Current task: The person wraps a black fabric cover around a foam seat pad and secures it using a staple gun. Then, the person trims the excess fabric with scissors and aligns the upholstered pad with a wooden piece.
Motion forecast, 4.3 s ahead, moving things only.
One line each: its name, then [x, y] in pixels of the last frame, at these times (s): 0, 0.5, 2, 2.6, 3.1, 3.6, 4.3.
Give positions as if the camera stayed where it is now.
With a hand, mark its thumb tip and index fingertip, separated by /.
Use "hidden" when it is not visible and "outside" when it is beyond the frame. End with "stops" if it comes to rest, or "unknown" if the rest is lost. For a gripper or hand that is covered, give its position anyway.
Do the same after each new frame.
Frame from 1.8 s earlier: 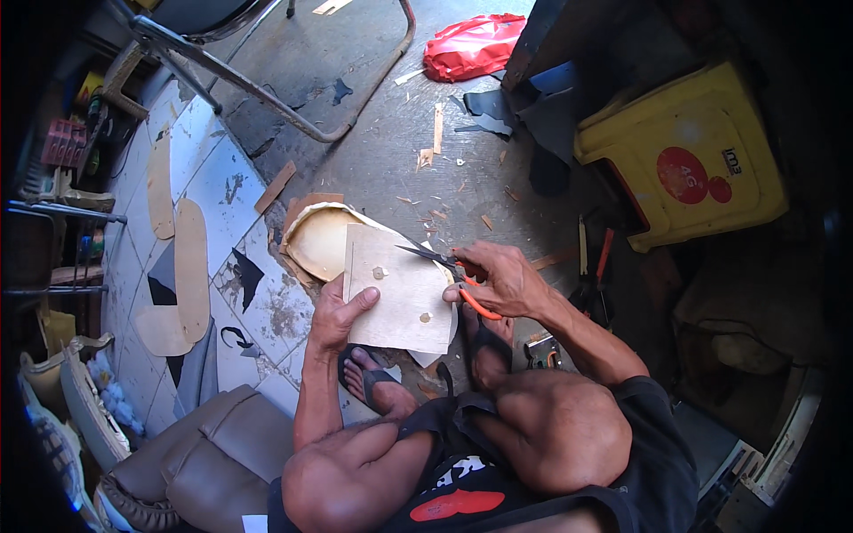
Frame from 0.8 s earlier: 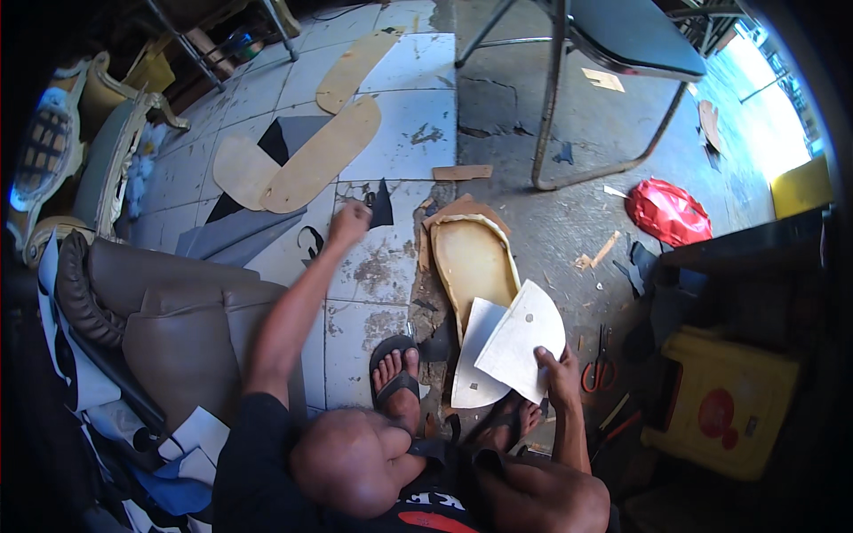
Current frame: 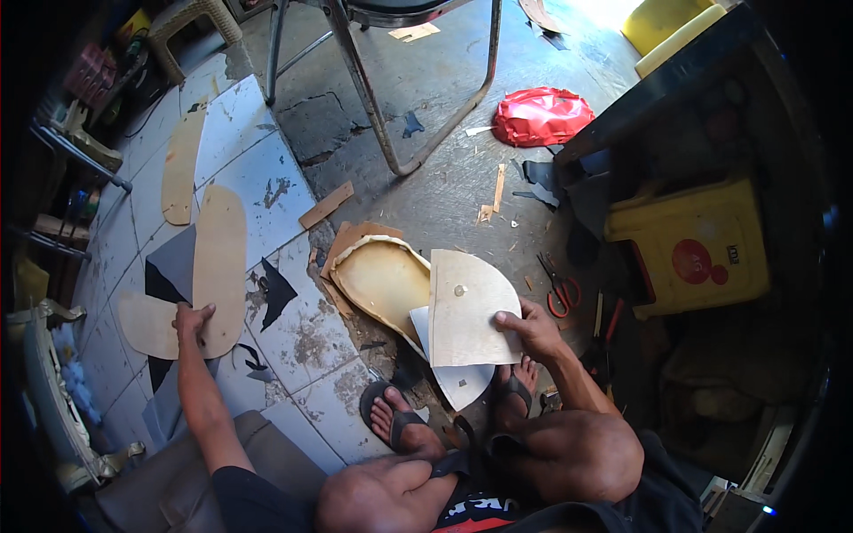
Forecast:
shorter curved plywood piece: [471, 309] [491, 269] [477, 304] [476, 314] [472, 317] [482, 312] [474, 320]
long rounded plywood board: [219, 268] [322, 242] [492, 377] [494, 382] [494, 386] [501, 384] [495, 387]
left hand: [204, 307]/[185, 303] [333, 329]/[320, 309] [461, 318]/[454, 289] [451, 323]/[447, 298] [447, 327]/[440, 302] [463, 320]/[453, 294] [463, 322]/[443, 294]
right hand: [493, 315]/[486, 306] [526, 278]/[513, 265] [515, 286]/[514, 263] [514, 294]/[508, 273] [514, 296]/[501, 286] [516, 295]/[506, 292] [509, 301]/[498, 291]

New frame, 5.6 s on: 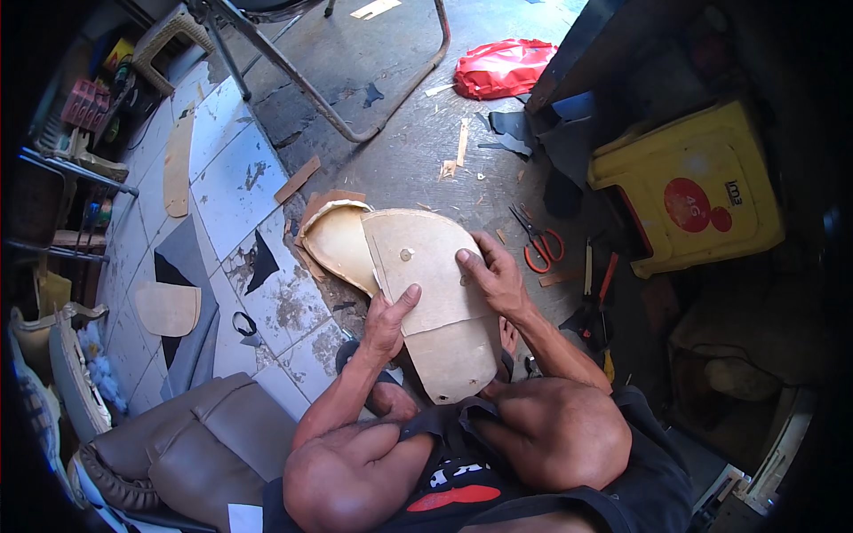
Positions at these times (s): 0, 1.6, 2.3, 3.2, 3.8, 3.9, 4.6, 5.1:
shorter curved plywood piece: [424, 272] [311, 247] [305, 251] [316, 248] [338, 247] [360, 252] [373, 319] [371, 317]
longer curved plywood piece: hidden [419, 282] [432, 286] [419, 292] [427, 304] [453, 292] [451, 302] [459, 301]
long rounded plywood board: [446, 340] [373, 308] [371, 265] [398, 342] [400, 330] [420, 317] [408, 311] [411, 311]
left hand: [417, 289]/[417, 266] [309, 258]/[303, 243] [305, 260]/[302, 243] [319, 265]/[319, 245] [343, 266]/[338, 248] [368, 269]/[372, 251] [369, 316]/[353, 293] [384, 309]/[366, 281]
right hand: [456, 254]/[453, 242] [444, 253]/[442, 235] [461, 250]/[458, 239] [453, 257]/[450, 243] [448, 269]/[445, 267] [469, 265]/[468, 259] [445, 289]/[444, 253] [457, 349]/[431, 300]

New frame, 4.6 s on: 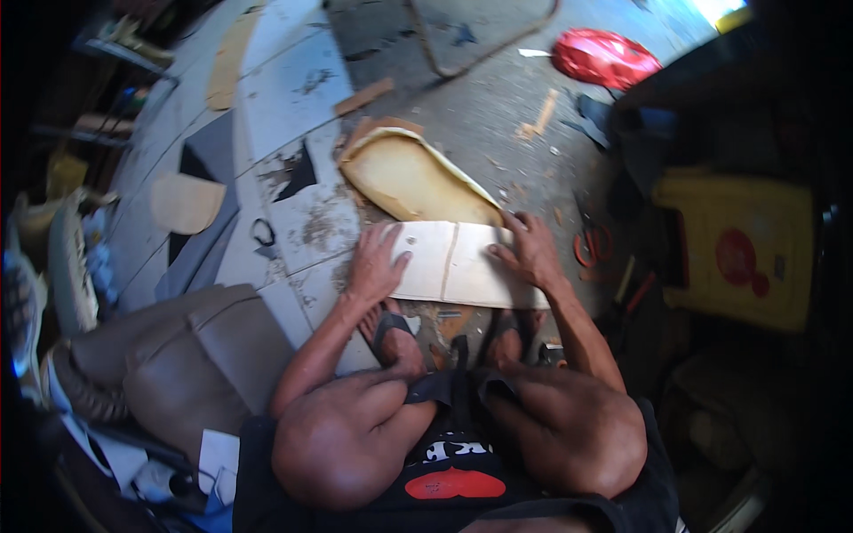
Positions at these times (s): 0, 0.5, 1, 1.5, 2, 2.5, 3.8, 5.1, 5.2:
shorter curved plywood piece: [411, 260] [408, 256] [409, 256] [408, 257] [409, 256] [404, 256] [399, 274] [444, 283] [442, 285]
longer curved plywood piece: [494, 266] [501, 268] [503, 269] [502, 268] [500, 268] [499, 268] [496, 272] [490, 176] [488, 179]
long rounded plywood board: [449, 263] [451, 263] [452, 262] [452, 263] [453, 262] [449, 261] [441, 272] [468, 226] [466, 228]
left hand: [407, 255]/[398, 226] [424, 252]/[414, 218] [422, 246]/[416, 217] [424, 247]/[416, 218] [440, 246]/[432, 215] [437, 244]/[432, 219] [436, 253]/[428, 235] [433, 224]/[428, 219] [432, 224]/[426, 219]
right hand: [493, 251]/[503, 215] [484, 316]/[475, 258] [478, 319]/[475, 264] unknown

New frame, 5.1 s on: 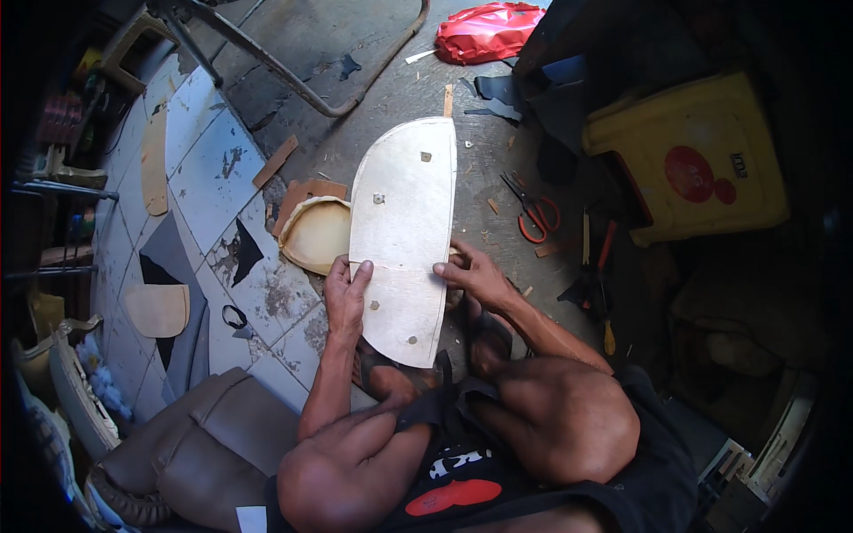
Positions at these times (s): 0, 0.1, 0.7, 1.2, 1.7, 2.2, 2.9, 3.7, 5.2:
shorter curved plywood piece: [400, 312] [399, 314] [401, 318] [399, 317] [399, 312] [400, 314] [409, 310] [430, 294] [437, 290]
longer curved plywood piece: [405, 196] [405, 198] [401, 199] [393, 196] [391, 190] [388, 190] [388, 187] [417, 185] [439, 190]
long rounded plywood board: [403, 251] [402, 253] [400, 253] [395, 252] [395, 247] [394, 258] [398, 246] [423, 238] [437, 240]
left hand: [370, 262]/[365, 258] [368, 262]/[364, 258] [369, 263]/[364, 260] [361, 264]/[357, 260] [363, 262]/[359, 260] [363, 261]/[358, 255] [361, 256]/[364, 260] [394, 243]/[370, 221] [405, 236]/[398, 235]
right hand: [437, 264]/[436, 242] [435, 270]/[433, 249] [445, 259]/[442, 227] [438, 259]/[434, 230] [436, 272]/[431, 236] [438, 268]/[438, 230] [440, 247]/[438, 231] [459, 249]/[469, 215] [471, 237]/[482, 216]

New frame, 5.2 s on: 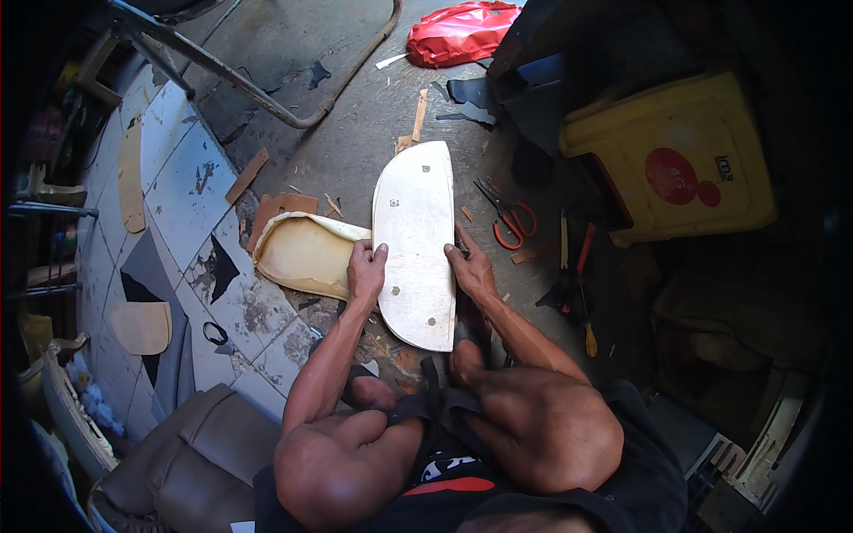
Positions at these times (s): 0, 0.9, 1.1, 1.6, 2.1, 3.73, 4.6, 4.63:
longer curved plywood piece: [416, 199] [423, 202] [422, 194] [445, 184] [463, 184] [434, 190] stops
long rounded plywood board: [414, 249] [420, 251] [420, 244] [426, 235] [447, 235] [414, 239] stops
left hand: [382, 246]/[376, 245] [388, 244]/[383, 235] [386, 242]/[384, 239] [431, 251]/[420, 242] [450, 268]/[442, 259] [418, 258]/[411, 248] stops
right hand: [448, 246]/[459, 224] [451, 253]/[453, 243] [459, 234]/[449, 237] [469, 217]/[438, 225] [465, 222]/[430, 233] [456, 218]/[437, 229] [444, 215]/[459, 193] [444, 215]/[460, 194]

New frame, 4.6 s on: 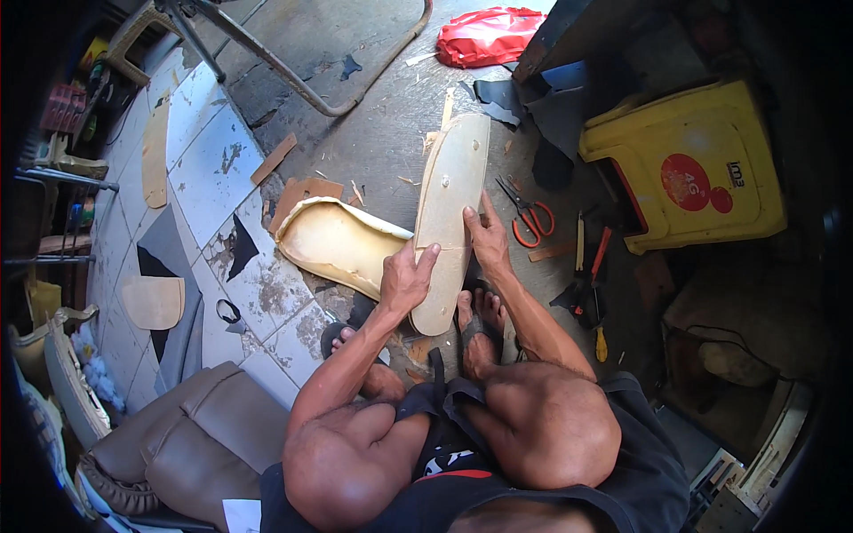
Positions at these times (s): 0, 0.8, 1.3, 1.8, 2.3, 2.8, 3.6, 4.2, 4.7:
shorter curved plywood piece: [437, 288] [437, 289] [394, 303] [360, 292] [357, 268] [357, 272] [360, 270] [357, 269] [348, 269]
longer curved plywood piece: [454, 181] [454, 182] [467, 225] [454, 256] [449, 252] [443, 254] stops
long rounded plywood board: [431, 228] [430, 228] [432, 260] [411, 271] [400, 260] [399, 263] [400, 261] [399, 261] [392, 258]
left hand: [439, 244]/[430, 239] [433, 240]/[427, 234] [413, 244]/[413, 241] [399, 251]/[393, 241] [378, 256]/[359, 216] [376, 273]/[356, 235] [377, 267]/[358, 235] [378, 264]/[357, 233] [430, 255]/[421, 239]
right hand: [467, 208]/[483, 190] [463, 215]/[483, 186] [497, 180]/[489, 164] [486, 225]/[481, 221] [481, 225]/[481, 214] [468, 234]/[476, 214] [461, 232]/[468, 213] [462, 229]/[466, 217] [456, 250]/[460, 235]

